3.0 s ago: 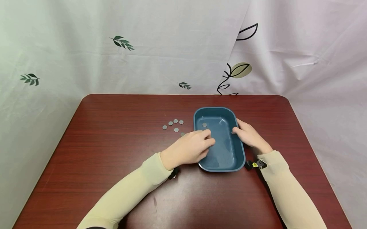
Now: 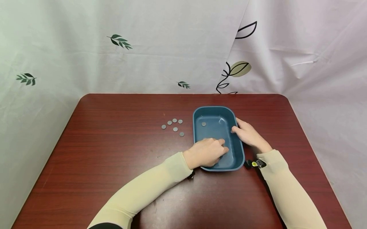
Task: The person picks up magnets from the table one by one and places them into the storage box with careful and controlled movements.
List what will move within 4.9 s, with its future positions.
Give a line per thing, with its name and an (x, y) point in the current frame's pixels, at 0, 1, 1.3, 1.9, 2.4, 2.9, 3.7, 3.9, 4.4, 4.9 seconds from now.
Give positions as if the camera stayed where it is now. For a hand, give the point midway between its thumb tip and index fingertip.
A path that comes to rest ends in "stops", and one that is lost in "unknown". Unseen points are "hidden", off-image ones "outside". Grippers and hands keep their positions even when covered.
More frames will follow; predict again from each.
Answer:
left hand: (220, 156) (219, 155) (220, 154) (222, 151) (214, 145) (204, 138) (186, 133) (185, 133) (184, 135) (181, 135)

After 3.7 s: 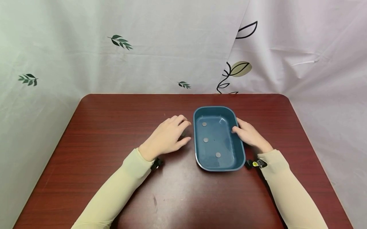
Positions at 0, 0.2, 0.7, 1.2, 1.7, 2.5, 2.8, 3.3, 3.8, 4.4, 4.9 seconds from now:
left hand: (187, 133) (186, 133) (185, 135) (182, 135) (182, 134) (181, 134) stops

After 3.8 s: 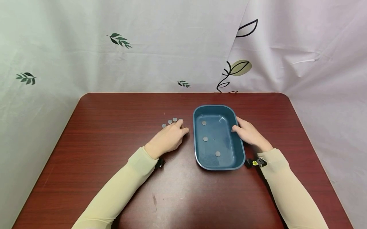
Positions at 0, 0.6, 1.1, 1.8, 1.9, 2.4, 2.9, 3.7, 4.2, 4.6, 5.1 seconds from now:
left hand: (179, 134) (178, 134) (178, 132) (179, 130) (178, 129) (180, 129) (188, 130) (198, 132) (204, 136) (211, 141) (213, 145)

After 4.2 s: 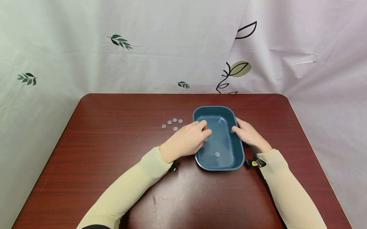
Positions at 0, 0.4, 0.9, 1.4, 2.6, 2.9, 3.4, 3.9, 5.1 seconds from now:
left hand: (203, 137) (210, 141) (212, 145) (217, 151) (212, 154) (213, 154) (213, 155) (214, 153) (220, 147)

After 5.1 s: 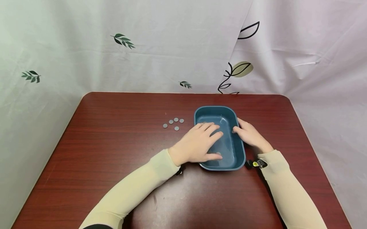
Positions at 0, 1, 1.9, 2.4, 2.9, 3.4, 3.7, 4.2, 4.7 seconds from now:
left hand: (221, 147) (198, 133) (172, 123) (166, 125) (164, 125) stops

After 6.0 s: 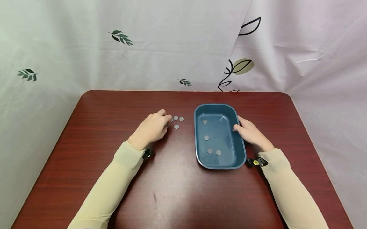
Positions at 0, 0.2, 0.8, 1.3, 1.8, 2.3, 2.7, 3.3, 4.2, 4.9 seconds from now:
left hand: (163, 125) (164, 125) (172, 124) (176, 124) (184, 125) (192, 127) (200, 130) (211, 132) (216, 127) (214, 127)

